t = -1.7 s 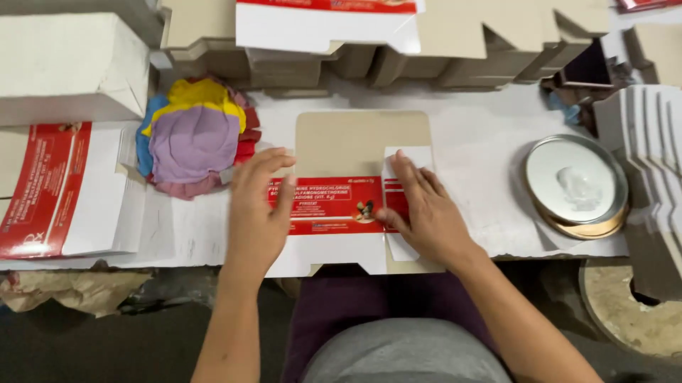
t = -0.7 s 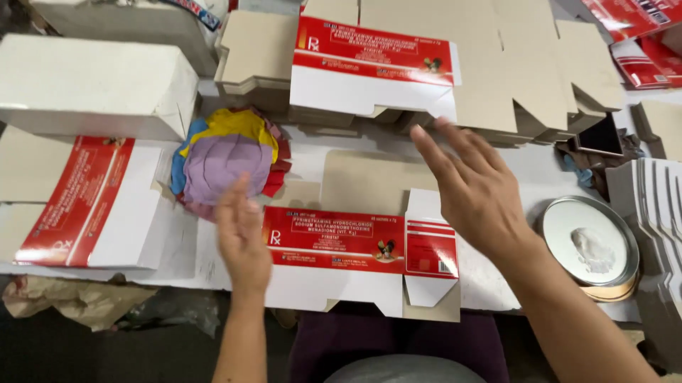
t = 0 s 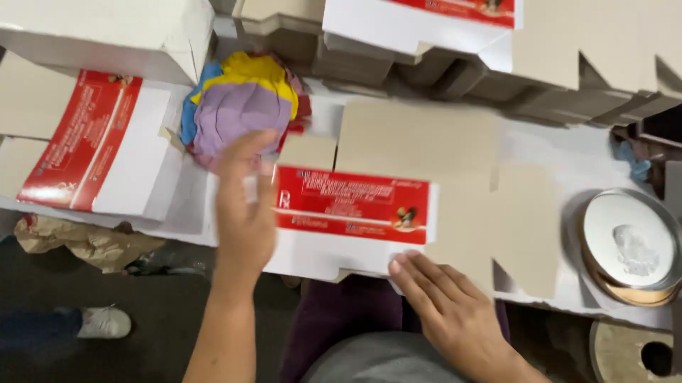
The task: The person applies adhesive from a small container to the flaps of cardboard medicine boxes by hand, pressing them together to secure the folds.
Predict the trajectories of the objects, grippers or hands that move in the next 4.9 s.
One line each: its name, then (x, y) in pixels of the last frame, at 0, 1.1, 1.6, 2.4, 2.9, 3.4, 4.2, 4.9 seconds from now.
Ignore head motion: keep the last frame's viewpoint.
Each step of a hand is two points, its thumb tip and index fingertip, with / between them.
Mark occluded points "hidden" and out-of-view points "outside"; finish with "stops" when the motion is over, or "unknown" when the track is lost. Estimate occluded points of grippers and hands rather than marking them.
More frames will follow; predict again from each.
red and white medicine carton: (405, 202) (402, 189) (404, 191) (393, 200) (387, 201) (389, 203) (391, 198) (394, 199)
left hand: (254, 161)/(256, 134) (350, 201)/(331, 159) (349, 192)/(328, 165) (378, 193)/(377, 172) (405, 198)/(395, 178) (409, 195)/(398, 180) (413, 193)/(405, 177) (416, 194)/(407, 177)
right hand: (425, 284)/(404, 252) (408, 242)/(443, 155) (407, 243)/(445, 157) (401, 243)/(442, 161) (577, 254)/(636, 223) (579, 256)/(620, 237) (440, 209)/(427, 187) (452, 265)/(429, 240)

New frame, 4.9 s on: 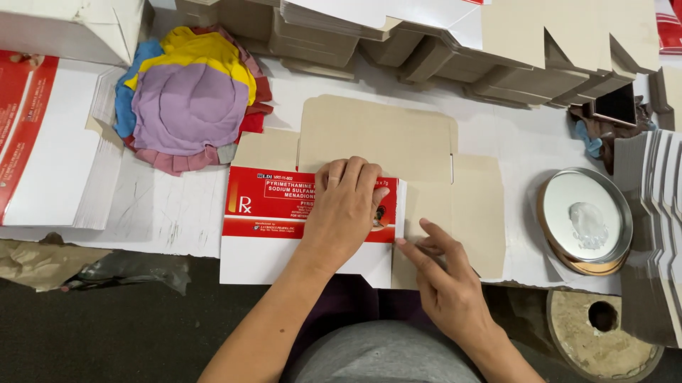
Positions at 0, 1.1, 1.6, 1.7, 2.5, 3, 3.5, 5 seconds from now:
multicolored cloth bundle: (192, 99) (192, 99) (192, 99) (192, 99) (192, 99) (192, 99) (192, 99) (277, 142)
red and white medicine carton: (364, 197) (381, 198) (353, 197) (351, 193) (355, 195) (356, 192) (362, 201) (363, 201)
left hand: (386, 191)/(376, 174) (383, 193)/(380, 178) (382, 192)/(381, 176) (381, 194)/(381, 178) (389, 200)/(381, 179) (388, 202)/(381, 181) (315, 153)/(304, 130) (286, 189)/(305, 174)
right hand: (423, 262)/(400, 239) (483, 266)/(540, 241) (420, 208)/(425, 166) (409, 210)/(417, 165) (372, 265)/(414, 161) (372, 266)/(413, 162) (410, 210)/(415, 164) (413, 209)/(420, 164)

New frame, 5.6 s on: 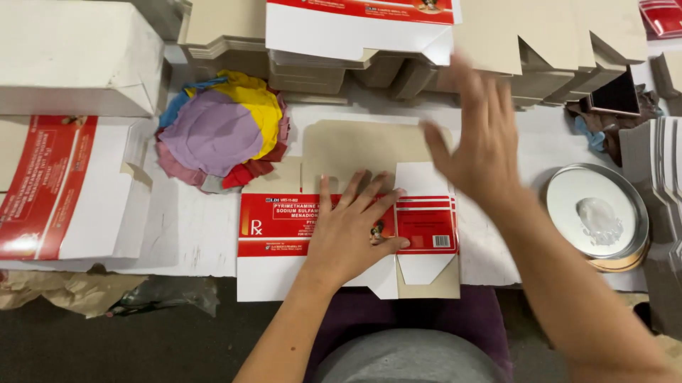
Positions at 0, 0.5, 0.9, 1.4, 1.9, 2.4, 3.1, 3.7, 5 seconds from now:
red and white medicine carton: (432, 32) (394, 171) (389, 205) (390, 197) (378, 208) (370, 208) (372, 204) (379, 199) (381, 203)
left hand: (407, 246)/(396, 192) (388, 233)/(380, 199) (314, 183)/(309, 148) (311, 186)/(308, 159) (373, 196)/(380, 168) (392, 196)/(384, 180) (399, 193)/(387, 179) stops
right hand: (425, 127)/(448, 61) (440, 254)/(426, 237) (404, 224)/(427, 162) (391, 239)/(421, 163) (383, 244)/(418, 172) (543, 242)/(596, 200) (544, 245)/(565, 237) (415, 226)/(416, 191) (491, 263)/(528, 222)

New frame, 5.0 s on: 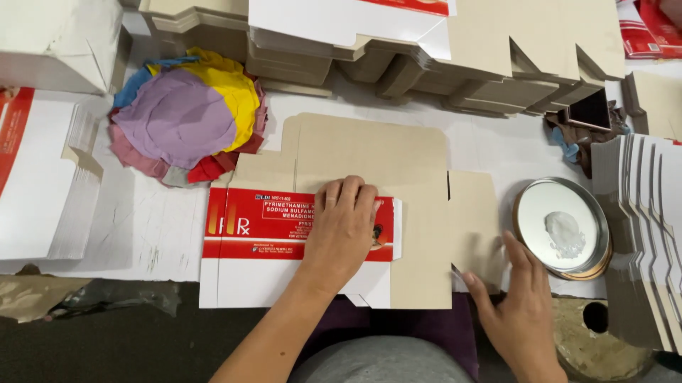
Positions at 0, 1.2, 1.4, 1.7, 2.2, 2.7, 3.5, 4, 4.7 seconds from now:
multicolored cloth bundle: (189, 115) (189, 115) (189, 115) (189, 115) (189, 115) (282, 153) (270, 155) (203, 157) (203, 157)
red and white medicine carton: (360, 215) (340, 211) (339, 210) (340, 206) (340, 210) (342, 221) (343, 209) (343, 220) (343, 220)
red and white medicine carton: (416, 32) (416, 32) (416, 32) (416, 32) (416, 32) (416, 32) (416, 32) (416, 32) (426, 48)
left hand: (378, 207)/(372, 192) (374, 209)/(372, 196) (376, 207)/(372, 197) (381, 205)/(373, 195) (361, 204)/(369, 175) (289, 164)/(291, 143) (293, 206)/(303, 175) (402, 273)/(394, 202) (400, 269)/(392, 201)
right hand: (466, 277)/(503, 237) (416, 225)/(437, 180) (403, 225)/(407, 183) (366, 273)/(404, 181) (397, 227)/(407, 178) (408, 227)/(412, 183) (408, 224)/(419, 178) (412, 187)/(441, 123) (454, 106)/(446, 69)

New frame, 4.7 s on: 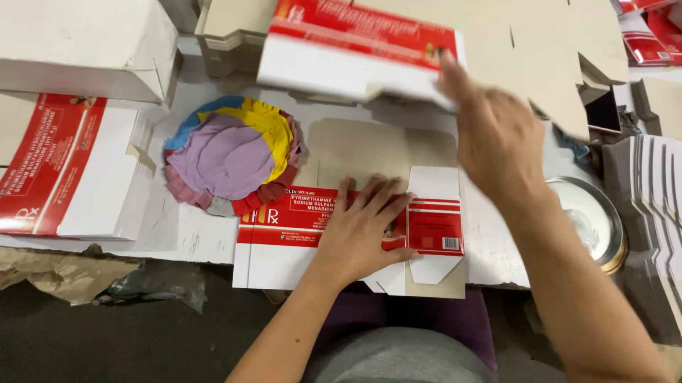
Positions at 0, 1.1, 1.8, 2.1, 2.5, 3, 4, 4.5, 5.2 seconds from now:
red and white medicine carton: (432, 53) (386, 202) (391, 202) (380, 211) (377, 214) (377, 214) (377, 210) stops
left hand: (415, 259)/(407, 195) (313, 189)/(309, 173) (338, 197)/(329, 166) (393, 197)/(392, 181) (396, 202)/(388, 188) (401, 203)/(389, 191) stops
right hand: (461, 104)/(451, 70) (392, 264)/(425, 171) (394, 266)/(428, 174) (391, 265)/(428, 183) (545, 255)/(590, 223) (547, 259)/(581, 231) (530, 263)/(548, 257) (429, 222)/(417, 201) (436, 267)/(417, 250)

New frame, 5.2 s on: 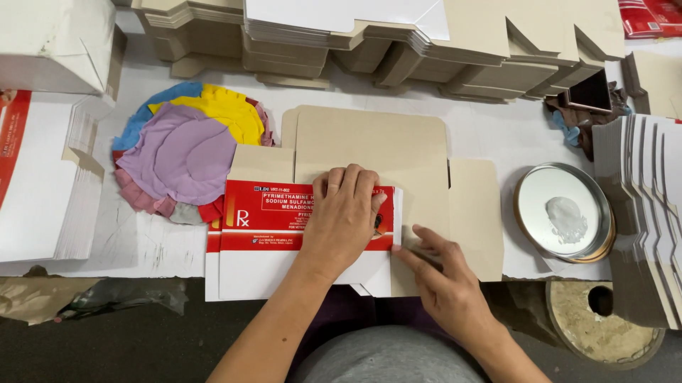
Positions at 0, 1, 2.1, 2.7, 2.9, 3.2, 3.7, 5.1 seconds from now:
multicolored cloth bundle: (190, 149) (190, 149) (190, 149) (190, 149) (190, 149) (190, 149) (190, 149) (333, 284)
red and white medicine carton: (360, 204) (362, 208) (342, 206) (342, 203) (341, 201) (341, 202) (343, 210) (345, 207)
left hand: (383, 196)/(373, 184) (384, 198)/(372, 187) (377, 198)/(373, 189) (380, 196)/(373, 187) (380, 197)/(373, 188) (380, 198)/(373, 189) (337, 187)/(339, 172) (383, 276)/(382, 236)
right hand: (420, 264)/(399, 248) (418, 222)/(401, 201) (417, 214)/(432, 169) (367, 264)/(406, 171) (365, 271)/(404, 170) (365, 274)/(403, 171) (403, 213)/(410, 168) (411, 214)/(412, 171)

